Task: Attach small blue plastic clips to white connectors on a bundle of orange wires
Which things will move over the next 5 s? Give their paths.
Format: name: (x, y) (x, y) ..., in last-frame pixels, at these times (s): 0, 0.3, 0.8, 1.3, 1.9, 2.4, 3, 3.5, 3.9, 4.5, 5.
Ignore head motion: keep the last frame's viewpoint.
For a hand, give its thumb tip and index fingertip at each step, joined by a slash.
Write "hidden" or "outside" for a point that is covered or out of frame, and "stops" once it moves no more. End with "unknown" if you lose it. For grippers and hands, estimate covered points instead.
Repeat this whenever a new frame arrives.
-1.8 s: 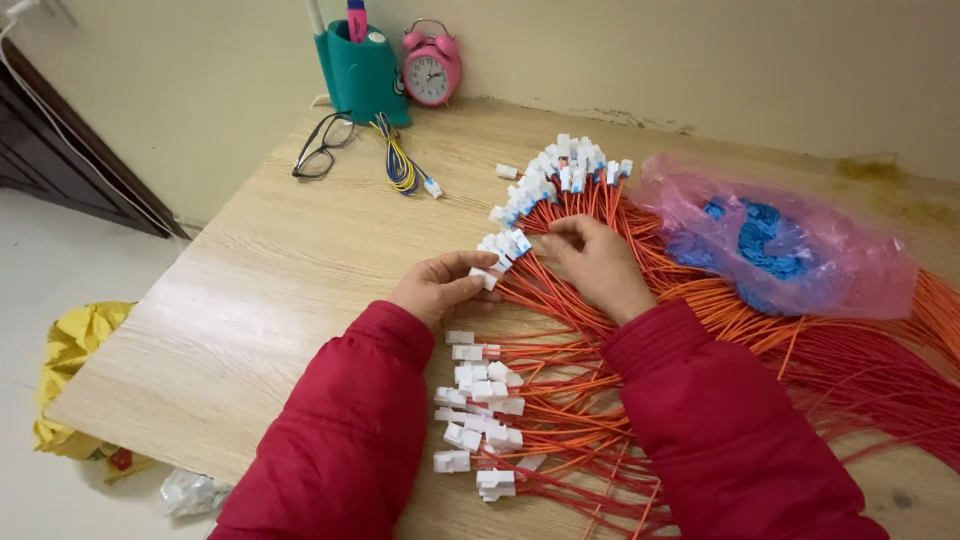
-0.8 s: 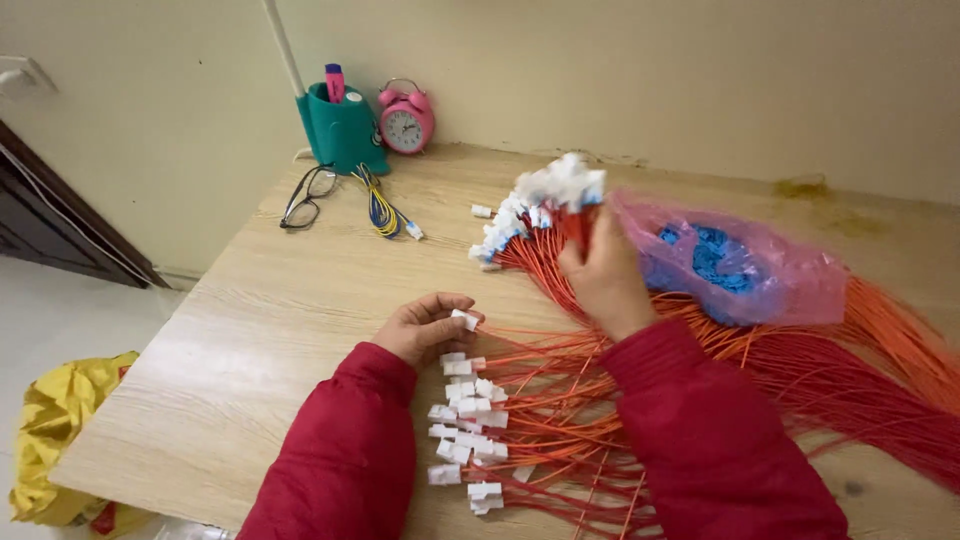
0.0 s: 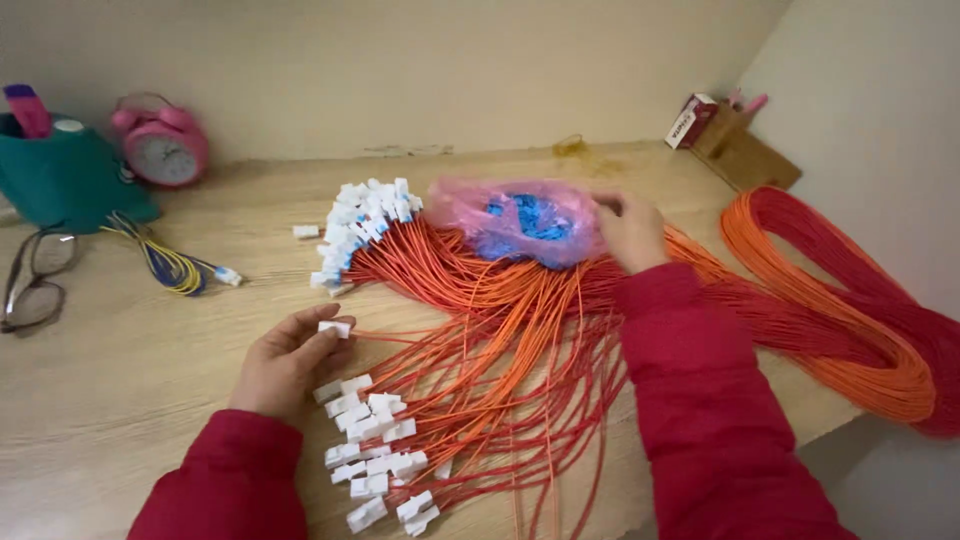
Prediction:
pink plastic bag of blue clips: (519, 220) (529, 221) (534, 223) stops
white connector on orange wires: (334, 328) (338, 326) (343, 313) (348, 313) (355, 310) (349, 310) (351, 311) (354, 312) (350, 313) (354, 317) (358, 322)
left hand: (338, 332)/(336, 308) (339, 329)/(335, 306) (350, 315)/(342, 296) (337, 310)/(343, 294) (342, 312)/(348, 292) (337, 311)/(340, 291) (340, 312)/(342, 295) (340, 312)/(342, 298) (340, 312)/(341, 297) (347, 320)/(347, 302) (349, 324)/(350, 304)
right hand: (591, 211)/(588, 199) (568, 217)/(565, 205) (542, 239)/(543, 236) (534, 235)/(539, 231) (484, 207)/(490, 217) (369, 316)/(368, 295) (384, 286)/(383, 283) (369, 327)/(359, 289) (368, 326)/(358, 292) (365, 326)/(352, 306) (369, 320)/(365, 296)

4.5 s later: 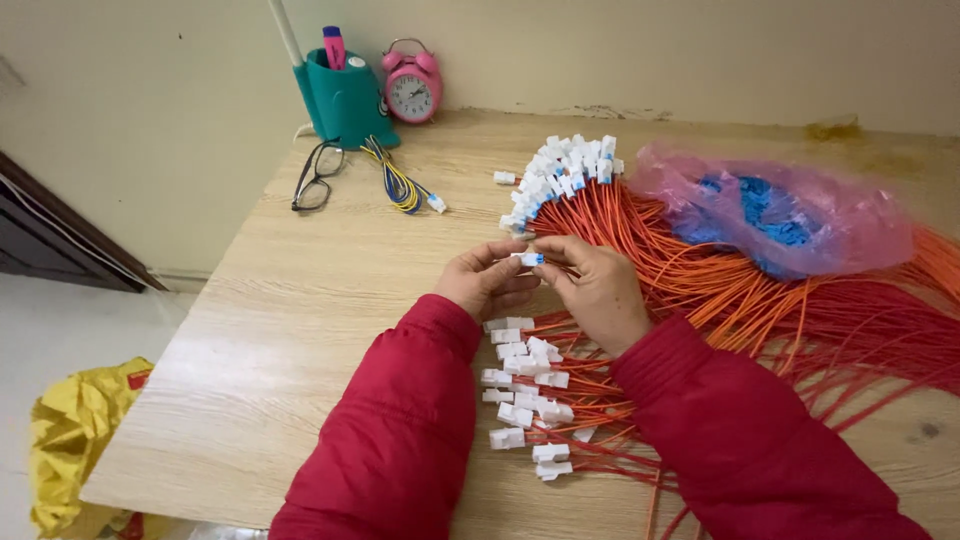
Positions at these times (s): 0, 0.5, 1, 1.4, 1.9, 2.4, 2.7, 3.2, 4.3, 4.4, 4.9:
white connector on orange wires: hidden (520, 322) (520, 322) (520, 322) (520, 322) (520, 322) (520, 306) (520, 266) (531, 277) stops
small blue plastic clip: hidden hidden hidden hidden hidden hidden hidden hidden (761, 182) (720, 175) (547, 267)
left hand: (518, 262)/(521, 247) (519, 267)/(524, 248) (521, 269)/(527, 249) (522, 267)/(525, 248) (519, 255)/(522, 247) (519, 256)/(522, 247) (517, 252)/(522, 244) (534, 275)/(532, 261) (529, 260)/(532, 262) stops
right hand: (537, 268)/(531, 245) (541, 264)/(542, 242) (542, 271)/(537, 254) (540, 264)/(532, 250) (556, 301)/(547, 281) (564, 329)/(562, 307) (555, 324)/(570, 312) (567, 279)/(572, 271) (760, 190)/(769, 179) (726, 179)/(729, 174) (558, 273)/(546, 253)

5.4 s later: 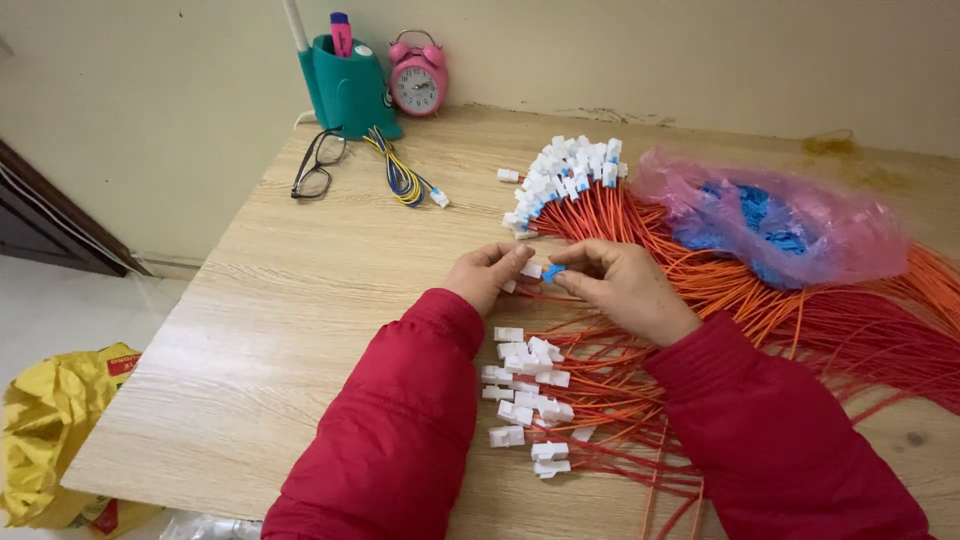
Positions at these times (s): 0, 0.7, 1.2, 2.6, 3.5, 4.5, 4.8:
white connector on orange wires: (509, 285) (513, 292) (511, 288) (510, 290) (509, 291) (508, 293) (526, 250)
small blue plastic clip: (558, 268) (543, 255) (533, 253) (531, 252) (534, 253) hidden hidden
left hand: (528, 248)/(531, 253) (541, 261)/(542, 256) (538, 252)/(536, 257) (527, 254)/(525, 262) (528, 256)/(526, 259) (530, 253)/(524, 254) (518, 247)/(513, 237)
right hand: (563, 279)/(551, 255) (554, 262)/(543, 240) (556, 274)/(551, 253) (547, 279)/(542, 265) (540, 275)/(536, 260) (546, 259)/(534, 249) (541, 273)/(530, 262)

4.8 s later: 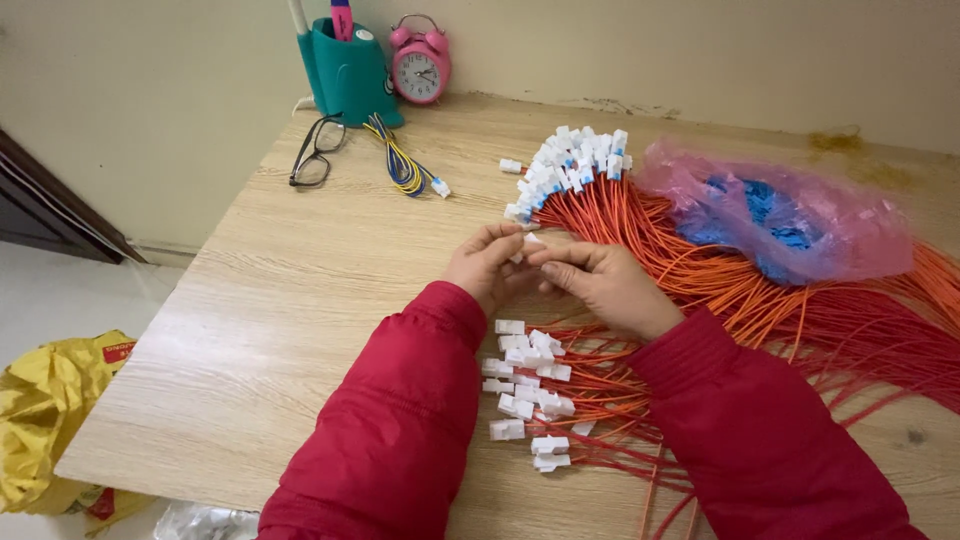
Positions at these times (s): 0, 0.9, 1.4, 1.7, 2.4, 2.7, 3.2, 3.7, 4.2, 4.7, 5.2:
small blue plastic clip: hidden (551, 251) (548, 253) (549, 254) (544, 254) (544, 258) (542, 252) (528, 244) hidden hidden hidden
left hand: (521, 238)/(516, 228) (519, 238)/(527, 219) (518, 243)/(527, 223) (521, 244)/(531, 224) (523, 248)/(532, 227) (528, 248)/(538, 228) (526, 248)/(534, 227) (518, 238)/(515, 213) (536, 251)/(544, 235) (528, 235)/(545, 242) (522, 242)/(538, 250)
right hand: (545, 264)/(534, 253) (545, 259)/(543, 232) (542, 264)/(543, 238) (542, 265)/(544, 240) (546, 259)/(541, 236) (550, 260)/(545, 240) (541, 259)/(538, 239) (572, 311)/(558, 305) (558, 317)/(561, 307) (581, 274)/(587, 272) (769, 190)/(770, 183)

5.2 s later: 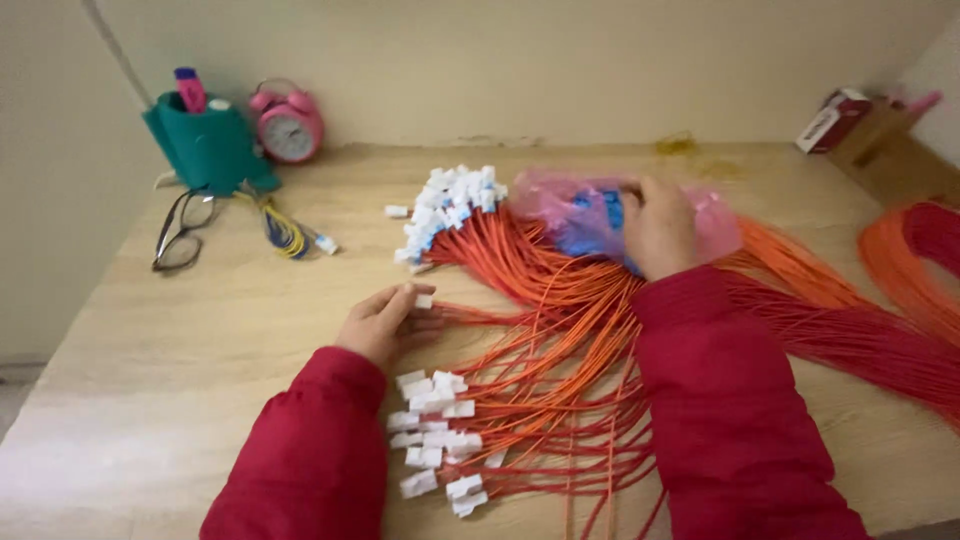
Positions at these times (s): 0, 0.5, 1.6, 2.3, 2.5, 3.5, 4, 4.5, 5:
right hand: (618, 201)/(617, 195) (627, 244)/(628, 238) (458, 276)/(455, 279) (445, 300)/(433, 288) (448, 303)/(425, 292) (454, 299)/(441, 291) (453, 310)/(440, 294) stops

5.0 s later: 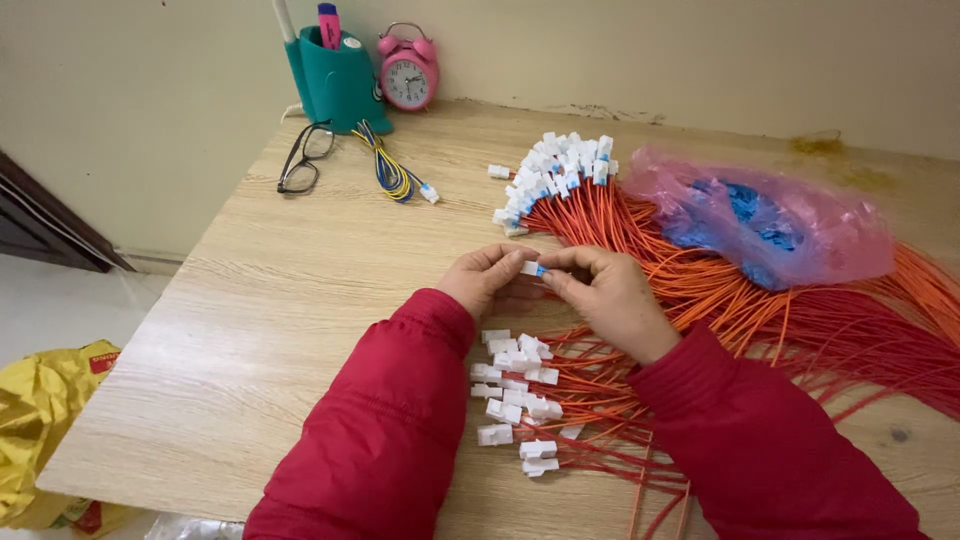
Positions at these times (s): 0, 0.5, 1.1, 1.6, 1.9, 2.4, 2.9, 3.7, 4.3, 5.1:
white connector on orange wires: hidden hidden (496, 335) (496, 335) (496, 335) (496, 335) (498, 322) (497, 326) (518, 266) (510, 259)
left hand: (522, 254)/(535, 254) (523, 256)/(537, 257) (526, 261)/(538, 262) (524, 254)/(536, 261) (518, 248)/(524, 242) (525, 263)/(534, 251) (527, 266)/(533, 254) (529, 267)/(534, 256) (511, 237)/(530, 250) (510, 264)/(517, 242)
right hand: (546, 277)/(539, 260) (540, 276)/(539, 264) (540, 278)/(542, 269) (540, 275)/(544, 264) (550, 330)/(546, 317) (573, 350)/(565, 340) (562, 373)/(538, 333) (556, 324)/(550, 306) (569, 287)/(575, 282) (735, 238)/(737, 235)

